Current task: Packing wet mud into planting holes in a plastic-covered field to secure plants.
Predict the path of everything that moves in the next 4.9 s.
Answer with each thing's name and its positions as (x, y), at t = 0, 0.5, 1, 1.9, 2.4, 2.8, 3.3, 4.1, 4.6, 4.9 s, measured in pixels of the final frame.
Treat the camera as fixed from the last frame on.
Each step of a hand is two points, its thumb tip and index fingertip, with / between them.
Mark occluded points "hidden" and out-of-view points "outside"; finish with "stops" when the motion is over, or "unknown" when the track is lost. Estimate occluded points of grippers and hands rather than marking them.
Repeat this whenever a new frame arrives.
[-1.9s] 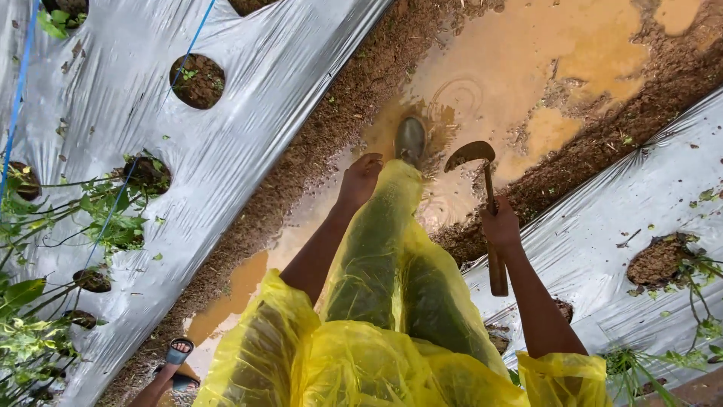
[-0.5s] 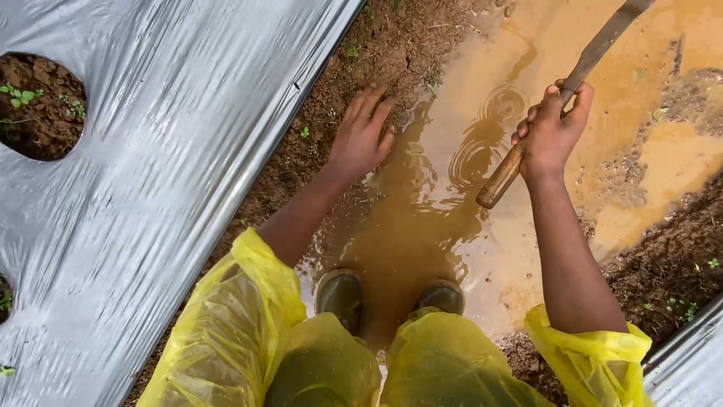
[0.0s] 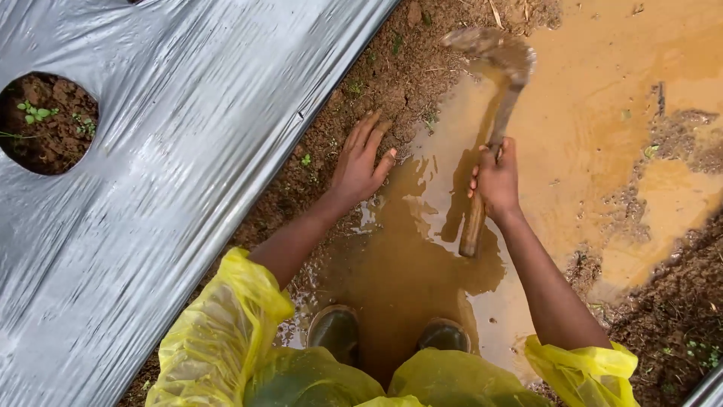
sickle with wooden handle: (497, 133) (540, 136) (478, 181) (512, 145) (461, 184) (526, 137) (463, 187) (454, 176) (494, 162) (454, 163)
left hand: (390, 152)/(390, 122) (393, 151)/(385, 117) (389, 156)/(381, 117) (389, 156)/(374, 116) (391, 156)/(374, 112) (392, 156)/(378, 114) (393, 156)/(380, 115) (391, 157)/(380, 117) (391, 157)/(378, 115) (392, 158)/(371, 113)
right hand: (487, 148)/(486, 146) (519, 158)/(522, 151) (471, 198)/(471, 190) (499, 167)/(505, 164) (454, 202)/(454, 194) (503, 149)/(509, 148) (447, 203)/(454, 196) (441, 189)/(445, 183) (487, 185)/(492, 185) (446, 179)/(448, 171)

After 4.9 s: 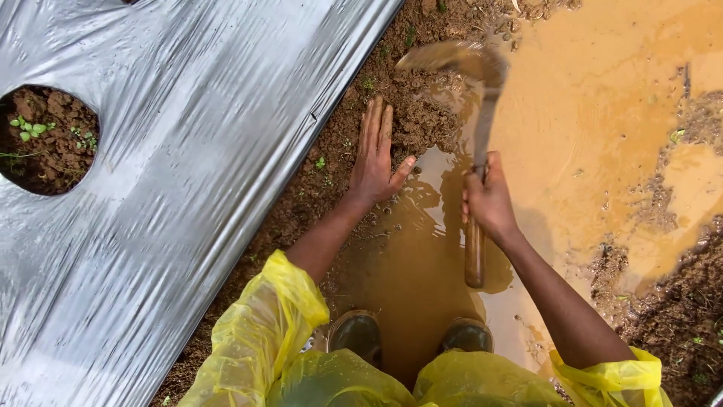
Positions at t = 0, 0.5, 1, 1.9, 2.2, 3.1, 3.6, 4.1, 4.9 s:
sickle with wooden handle: (480, 156) (488, 183) (479, 164) (551, 119) (466, 176) (539, 118) (475, 182) (513, 172) (465, 199)
clump of wet mud: (427, 123) (430, 141) (429, 133) (427, 134) (420, 134) (425, 134) (426, 135) (428, 142) (430, 140)
right hand: (472, 174)/(473, 165) (483, 204)/(483, 198) (470, 182)/(473, 169) (524, 141)/(538, 140) (460, 192)/(460, 180) (513, 138)/(522, 133) (466, 199)/(474, 182) (498, 196)/(503, 188) (449, 214)/(452, 207)

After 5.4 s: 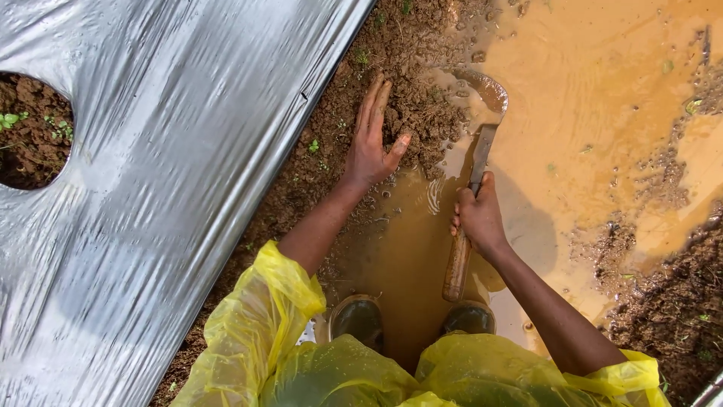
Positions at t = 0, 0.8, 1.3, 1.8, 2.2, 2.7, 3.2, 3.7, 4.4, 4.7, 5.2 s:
sickle with wooden handle: (478, 172) (499, 178) (472, 182) (548, 116) (479, 173) (539, 156) (559, 147) (550, 150) stops
clump of wet mud: (428, 118) (426, 133) (422, 136) (421, 138) (420, 136) (425, 134) (425, 131) (431, 129) (404, 128) (403, 149) (421, 115)
left hand: (405, 135)/(385, 86) (405, 134)/(387, 84) (404, 134)/(384, 86) (403, 137)/(395, 91) (405, 137)/(390, 89) (403, 136)/(395, 90) (454, 189)/(476, 156) (420, 148)/(399, 102) (402, 135)/(395, 105) (402, 132)/(406, 109) (408, 79)/(422, 54)
right hand: (462, 190)/(470, 188) (487, 201)/(494, 197) (461, 200)/(466, 197) (521, 141)/(539, 149) (470, 195)/(471, 187) (528, 184)/(538, 186) (550, 169)/(560, 157) (491, 139)/(500, 105) (416, 126)/(410, 101) (409, 136)/(409, 113) (453, 89)/(437, 55)

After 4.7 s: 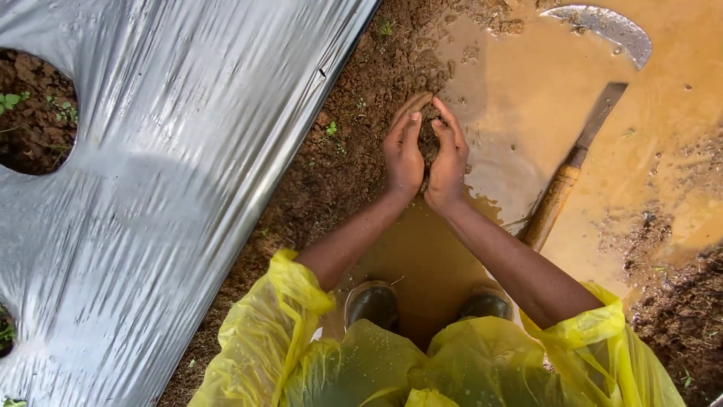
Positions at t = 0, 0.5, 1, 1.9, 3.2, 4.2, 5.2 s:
clump of wet mud: (428, 133) (459, 99) outside outside outside outside outside
left hand: (427, 114)/(432, 89) (447, 57)/(464, 28) outside outside outside outside outside
right hand: (435, 118)/(435, 93) (497, 70)/(478, 28) outside outside outside outside outside

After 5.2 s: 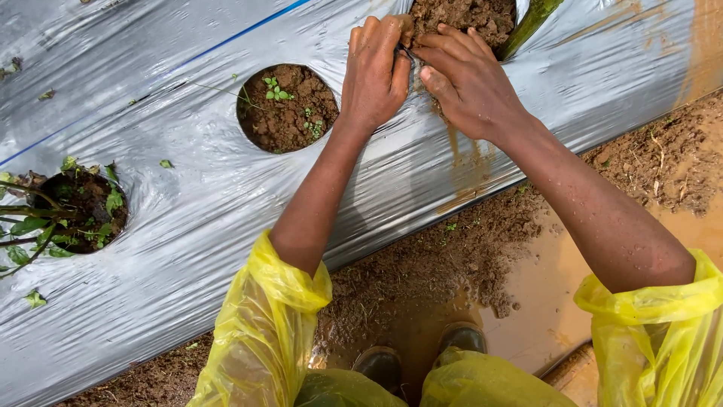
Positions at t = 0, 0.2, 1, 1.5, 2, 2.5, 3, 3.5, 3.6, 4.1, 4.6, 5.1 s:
left hand: (397, 52)/(411, 39) (394, 53)/(411, 32) (397, 51)/(407, 29) (395, 53)/(406, 34) (390, 56)/(407, 35) (397, 56)/(412, 36) (394, 52)/(404, 16) (389, 49)/(404, 27) (390, 49)/(405, 25) (389, 48)/(404, 27) (391, 43)/(397, 2) (398, 42)/(406, 11)
right hand: (424, 72)/(413, 49) (433, 56)/(432, 12) (415, 47)/(439, 2) (424, 61)/(457, 14) (416, 69)/(430, 21) (433, 93)/(444, 47) (414, 82)/(417, 44) (437, 26)/outside (426, 19)/outside outside (429, 34)/(426, 3) (430, 23)/outside

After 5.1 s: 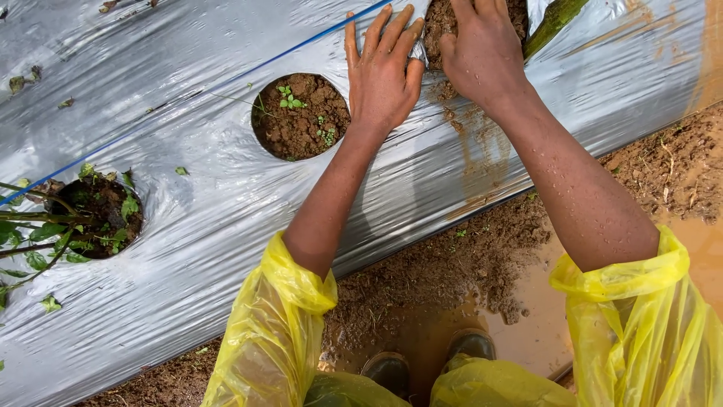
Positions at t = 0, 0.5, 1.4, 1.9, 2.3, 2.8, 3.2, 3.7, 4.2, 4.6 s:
clump of wet mud: (469, 28) (466, 25) (450, 30) (450, 32) (464, 36) (464, 36) (470, 35) (469, 25) (471, 29) (472, 33)
right hand: (444, 33)/outside (445, 31)/outside (454, 17)/(459, 6) outside/(494, 21) (467, 48)/(461, 39) (461, 97)/(455, 61) (451, 72)/(452, 24) (447, 64)/(461, 47) (446, 69)/(454, 49) (435, 82)/(436, 53)

